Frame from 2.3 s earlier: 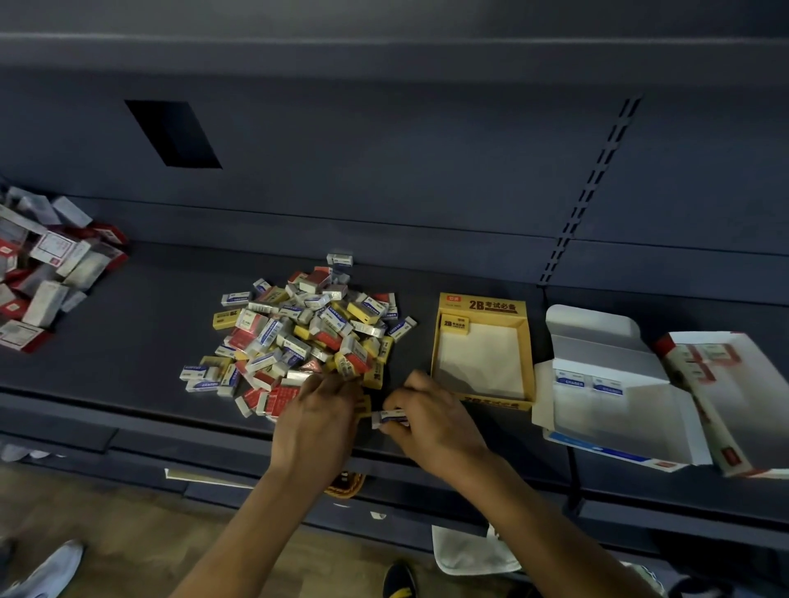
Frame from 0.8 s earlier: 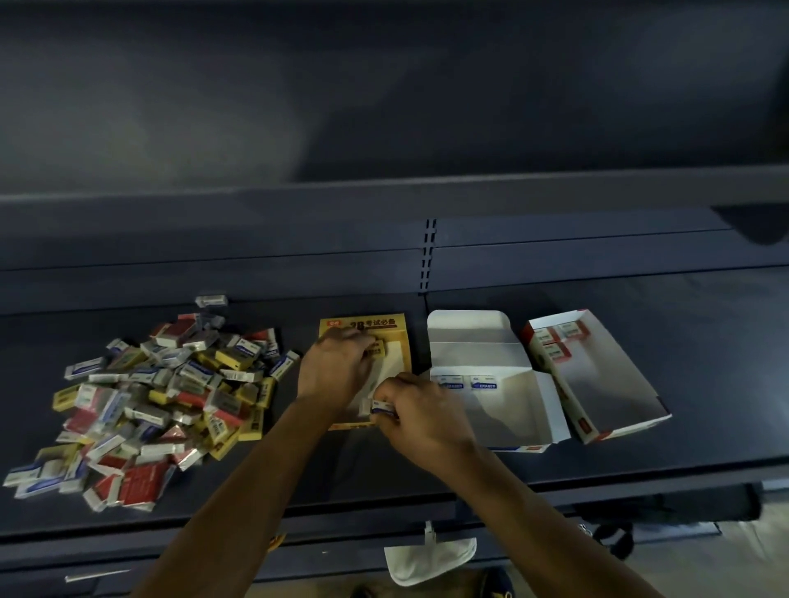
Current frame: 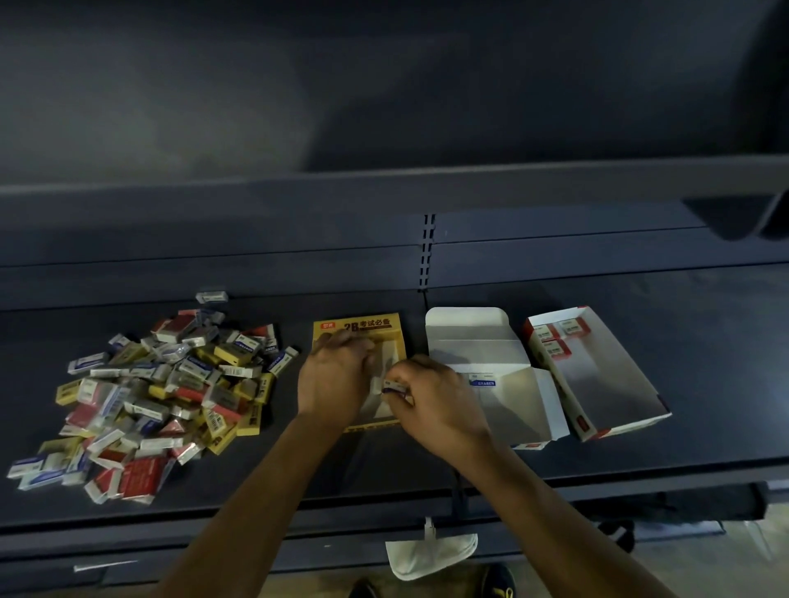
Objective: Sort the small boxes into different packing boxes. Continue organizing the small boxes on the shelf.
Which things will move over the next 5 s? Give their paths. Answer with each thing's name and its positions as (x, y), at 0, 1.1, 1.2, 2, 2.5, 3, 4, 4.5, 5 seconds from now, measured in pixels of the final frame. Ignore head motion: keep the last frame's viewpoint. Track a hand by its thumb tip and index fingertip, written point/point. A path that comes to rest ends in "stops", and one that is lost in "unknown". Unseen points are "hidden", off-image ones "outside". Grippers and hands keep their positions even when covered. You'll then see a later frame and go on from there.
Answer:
white and blue eraser: (391, 387) (518, 375) (519, 376) (503, 379) (508, 381) stops
left hand: (364, 368)/(368, 364) (454, 401)/(470, 360) (453, 403)/(468, 362) (441, 421)/(454, 382) (443, 405)/(461, 367) (394, 401)/(392, 389) (351, 457)/(359, 435) (223, 426)/(229, 404) (220, 420)/(209, 390)
right hand: (381, 388)/(384, 376) (513, 374)/(514, 364) (514, 374)/(517, 362) (498, 408)/(504, 389) (497, 411)/(501, 399) (421, 379)/(415, 375) (332, 387)/(312, 373) (262, 404)/(254, 389) (222, 435)/(246, 399)

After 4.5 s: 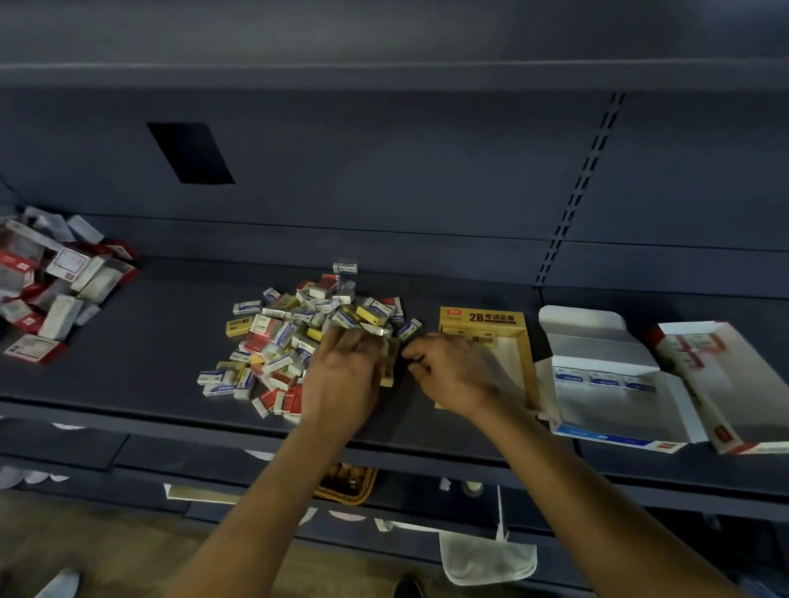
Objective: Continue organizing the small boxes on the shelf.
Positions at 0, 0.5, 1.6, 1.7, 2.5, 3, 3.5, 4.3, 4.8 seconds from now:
red and white eraser: hidden hidden (355, 347) (356, 348) (404, 343) (468, 338) (484, 341) (483, 352) (487, 345)
yellow 2B eraser: (387, 374) hidden (387, 386) (386, 386) (445, 361) (512, 343) (519, 334) (506, 338) (505, 337)
left hand: (367, 371)/(373, 354) (363, 367)/(356, 341) (368, 358)/(363, 323) (368, 361)/(364, 327) (402, 358)/(405, 328) (466, 349)/(460, 330) (475, 356)/(474, 336) (474, 369)/(478, 349) (478, 361)/(474, 341)
right hand: (408, 357)/(398, 344) (365, 380)/(384, 354) (393, 374)/(370, 356) (395, 374)/(373, 359) (444, 363)/(442, 341) (516, 346)/(513, 326) (528, 333)/(521, 316) (517, 333)/(506, 325) (517, 336)/(506, 327)

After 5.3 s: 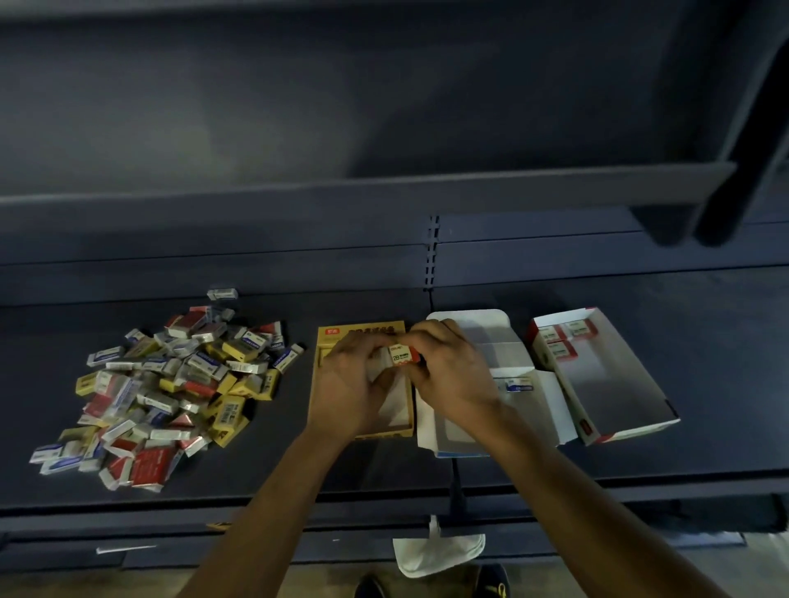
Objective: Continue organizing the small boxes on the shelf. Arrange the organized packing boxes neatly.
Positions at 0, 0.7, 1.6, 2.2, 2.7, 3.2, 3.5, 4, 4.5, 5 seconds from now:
red and white eraser: (402, 354) (510, 347) (584, 341) stops
yellow 2B eraser: (269, 385) (269, 385) (269, 385) (269, 385) (269, 385) (269, 385) (269, 385) (272, 378) (275, 372) (278, 365)
left hand: (396, 370)/(392, 343) (507, 359)/(505, 336) (584, 365)/(549, 341) (575, 368)/(548, 337) (564, 365)/(543, 339) (425, 369)/(424, 348) (353, 400)/(356, 373) (243, 439)/(225, 409) (223, 438)/(217, 416) (229, 389)/(231, 357)
right hand: (407, 372)/(400, 347) (510, 350)/(506, 324) (608, 339)/(588, 326) (597, 339)/(588, 323) (590, 349)/(576, 330) (444, 363)/(433, 341) (372, 388)/(366, 365) (276, 397)/(259, 375) (254, 393)/(239, 371) (282, 373)/(272, 346)

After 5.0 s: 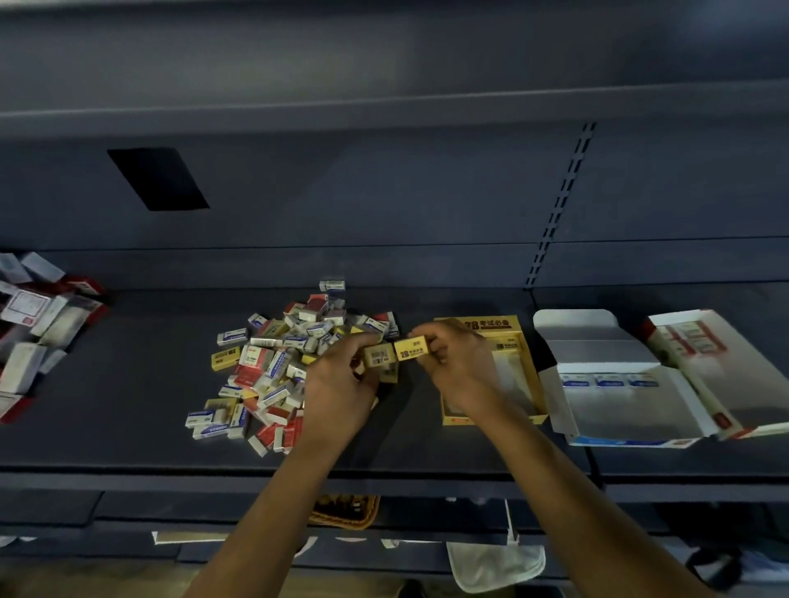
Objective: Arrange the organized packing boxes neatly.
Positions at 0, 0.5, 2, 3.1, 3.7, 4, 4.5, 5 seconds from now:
yellow 2B eraser: (411, 348) (472, 348) (453, 359) stops
yellow 2B eraser: (380, 355) (423, 360) (428, 366) (485, 355) (479, 359) stops
left hand: (375, 366)/(379, 336) (421, 371)/(423, 345) (413, 352)/(424, 367) (439, 379)/(441, 364) (443, 379)/(445, 363) (443, 379)/(446, 365) (350, 405)/(355, 386) (340, 418)/(337, 401)
right hand: (420, 354)/(411, 329) (479, 354)/(478, 331) (460, 364)/(447, 349) (480, 358)/(478, 337) (481, 359)/(477, 351) (484, 357)/(472, 342) (384, 389)/(376, 367) (354, 420)/(360, 380)

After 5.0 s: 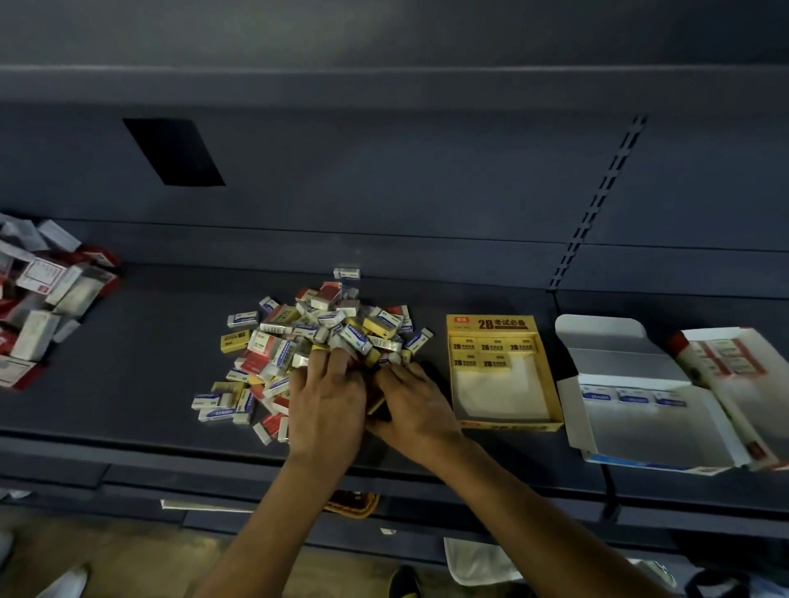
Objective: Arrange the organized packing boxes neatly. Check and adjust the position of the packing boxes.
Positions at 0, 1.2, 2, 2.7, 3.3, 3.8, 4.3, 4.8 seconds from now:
yellow 2B eraser: hidden (411, 384) (520, 358) (522, 360) (517, 363) (521, 362) stops
yellow 2B eraser: hidden (382, 368) (470, 365) (496, 388) (495, 391) (493, 386) (478, 391) (470, 378)
left hand: (347, 412)/(345, 395) (363, 391)/(375, 359) (479, 375)/(464, 358) (479, 403)/(491, 380) (473, 409)/(493, 380) (475, 403)/(488, 376) (465, 406)/(467, 373) (461, 405)/(459, 374)
right hand: (361, 416)/(369, 375) (413, 389)/(402, 358) (510, 357)/(513, 348) (522, 357)/(516, 337) (526, 365)/(520, 361) (522, 386)/(493, 351) (488, 398)/(476, 373) (476, 382)/(463, 360)

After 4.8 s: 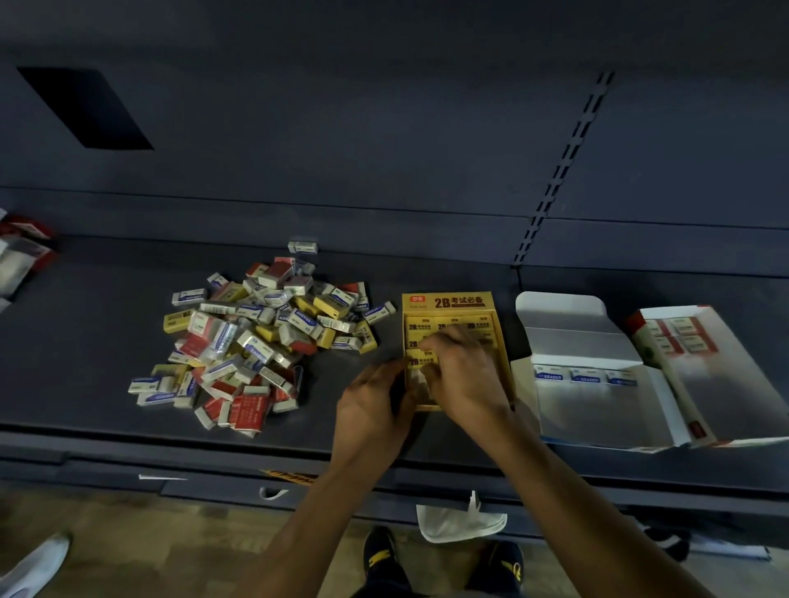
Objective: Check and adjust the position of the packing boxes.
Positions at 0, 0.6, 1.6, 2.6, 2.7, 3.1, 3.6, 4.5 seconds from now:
white and blue eraser: (378, 312) (378, 312) (378, 312) (366, 330) (369, 326) (410, 335) (507, 365) (582, 387)
white and blue eraser: (348, 343) (348, 343) (348, 343) (324, 328) (324, 325) (388, 331) (475, 356) (547, 379)
left hand: (411, 387)/(410, 356) (409, 388)/(413, 361) (318, 369)/(318, 344) (316, 335)/(319, 317) (321, 334)/(332, 313) (388, 335)/(389, 315) (504, 364)/(515, 346) (565, 385)/(580, 372)
right hand: (428, 363)/(417, 340) (423, 358)/(413, 342) (349, 353)/(337, 324) (363, 344)/(367, 321) (363, 341)/(368, 314) (397, 351)/(405, 315) (502, 378)/(490, 339) (599, 396)/(588, 377)

